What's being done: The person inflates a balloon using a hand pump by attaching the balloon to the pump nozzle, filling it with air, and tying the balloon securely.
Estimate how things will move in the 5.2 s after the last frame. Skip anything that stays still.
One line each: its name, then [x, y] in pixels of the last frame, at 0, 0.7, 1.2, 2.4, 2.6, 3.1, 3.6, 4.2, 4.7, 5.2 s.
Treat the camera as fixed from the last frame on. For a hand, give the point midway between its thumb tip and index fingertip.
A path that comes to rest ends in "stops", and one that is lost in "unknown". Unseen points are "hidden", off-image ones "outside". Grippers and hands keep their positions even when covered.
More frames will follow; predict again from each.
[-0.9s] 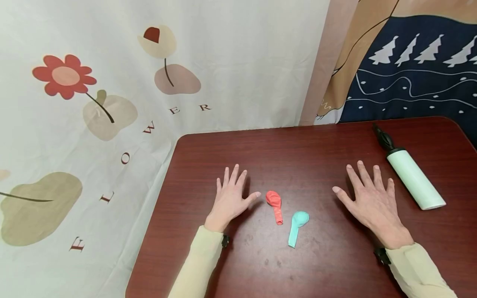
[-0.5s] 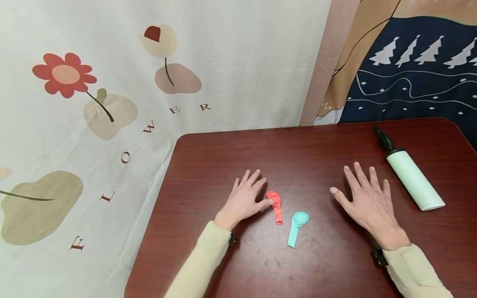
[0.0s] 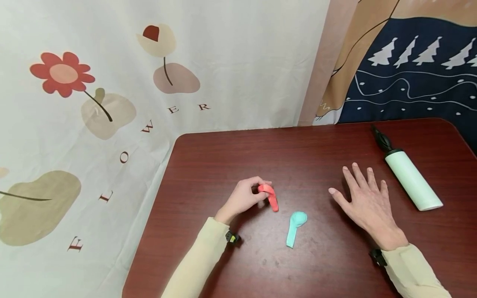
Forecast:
red balloon: [269, 194] [242, 164] [243, 162] [245, 159] [245, 157] [247, 155] [250, 154] [253, 152] [264, 156] [257, 156]
mint green hand pump with black nozzle: [407, 171] [407, 171] [402, 166] [360, 173] [341, 183] [316, 196] [315, 196] [317, 198] [315, 195] [310, 195]
left hand: [262, 194] [236, 161] [235, 158] [241, 157] [241, 156] [244, 154] [251, 153] [255, 153] [264, 157] [260, 155]
right hand: [333, 180] [378, 165] [397, 163] [354, 179] [335, 189] [312, 205] [309, 203] [308, 203] [306, 200] [301, 200]

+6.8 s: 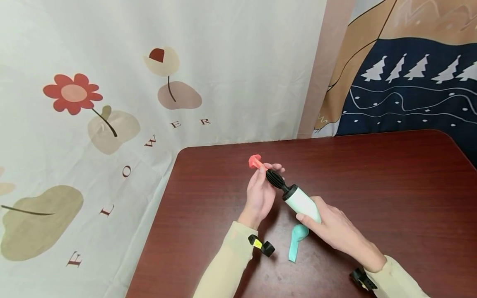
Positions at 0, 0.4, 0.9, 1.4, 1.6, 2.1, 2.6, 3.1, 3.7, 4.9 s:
red balloon: [256, 161] [255, 160] [253, 160] [244, 162] [230, 151] [224, 142] [241, 145] [214, 144] [233, 145] [225, 146]
mint green hand pump with black nozzle: [302, 204] [299, 203] [298, 204] [290, 202] [290, 202] [292, 202] [287, 196] [291, 208] [282, 196] [285, 204]
left hand: [261, 167] [262, 163] [261, 163] [251, 165] [244, 161] [239, 151] [252, 158] [227, 154] [247, 159] [238, 157]
right hand: [297, 209] [293, 209] [293, 211] [288, 210] [289, 213] [293, 213] [285, 206] [292, 221] [282, 207] [286, 214]

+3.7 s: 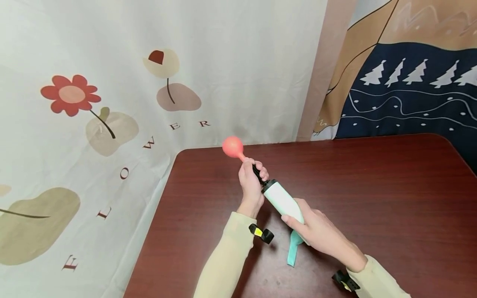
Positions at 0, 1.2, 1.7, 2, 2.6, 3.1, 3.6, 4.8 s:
red balloon: [233, 147] [224, 148] [229, 148] [235, 151] [221, 149] [231, 151] [222, 146] [230, 147]
mint green hand pump with black nozzle: [281, 199] [284, 207] [287, 210] [282, 206] [287, 216] [281, 206] [292, 215] [289, 211]
left hand: [246, 162] [237, 160] [244, 163] [250, 168] [235, 162] [246, 167] [238, 161] [246, 165]
right hand: [281, 210] [285, 217] [288, 220] [282, 213] [290, 227] [281, 213] [294, 226] [289, 219]

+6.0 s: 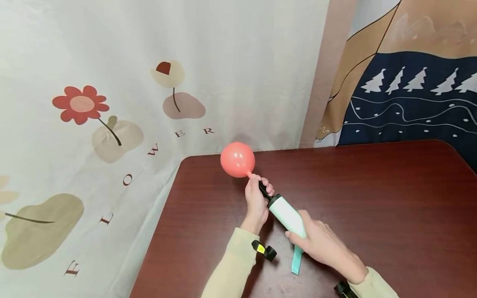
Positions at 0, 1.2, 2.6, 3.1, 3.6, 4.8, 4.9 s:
red balloon: [238, 160] [236, 156] [217, 149] [234, 150] [226, 151] [217, 158] [211, 155]
mint green hand pump with black nozzle: [285, 214] [288, 213] [298, 224] [290, 213] [287, 213] [291, 200] [295, 199]
left hand: [253, 178] [253, 174] [236, 164] [252, 172] [242, 169] [239, 169] [233, 167]
right hand: [283, 225] [288, 225] [300, 238] [287, 223] [287, 225] [296, 207] [302, 207]

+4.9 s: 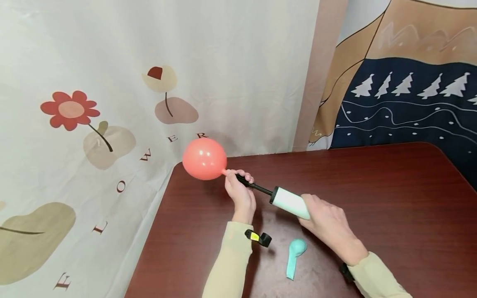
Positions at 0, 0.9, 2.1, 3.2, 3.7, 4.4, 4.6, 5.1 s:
red balloon: [204, 159] [225, 160] [229, 151] [229, 151] [223, 148] [230, 158] stops
mint green hand pump with black nozzle: [289, 202] [293, 206] [291, 206] [292, 213] [292, 216] [289, 217] [288, 215] [291, 217]
left hand: [226, 171] [250, 177] [249, 172] [248, 174] [239, 170] [249, 179] [253, 179] [245, 175]
right hand: [296, 210] [298, 214] [291, 215] [292, 223] [292, 228] [288, 229] [286, 225] [291, 226]

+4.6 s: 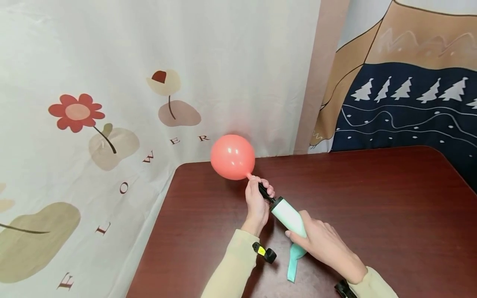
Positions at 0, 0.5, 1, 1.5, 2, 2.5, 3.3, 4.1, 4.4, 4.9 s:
red balloon: [233, 157] [230, 159] [214, 165] [243, 152] [261, 159] [275, 167] [286, 170] [289, 173] [286, 172] [294, 165]
mint green hand pump with black nozzle: [288, 216] [292, 218] [305, 222] [341, 211] [378, 206] [383, 206] [392, 211] stops
left hand: [254, 180] [246, 176] [232, 172] [249, 184] [252, 193] [252, 197] [265, 202] [271, 204] [274, 204] [270, 212]
right hand: [287, 226] [291, 228] [304, 233] [339, 220] [382, 215] [389, 213] [296, 208] [269, 199] [269, 198] [275, 190]

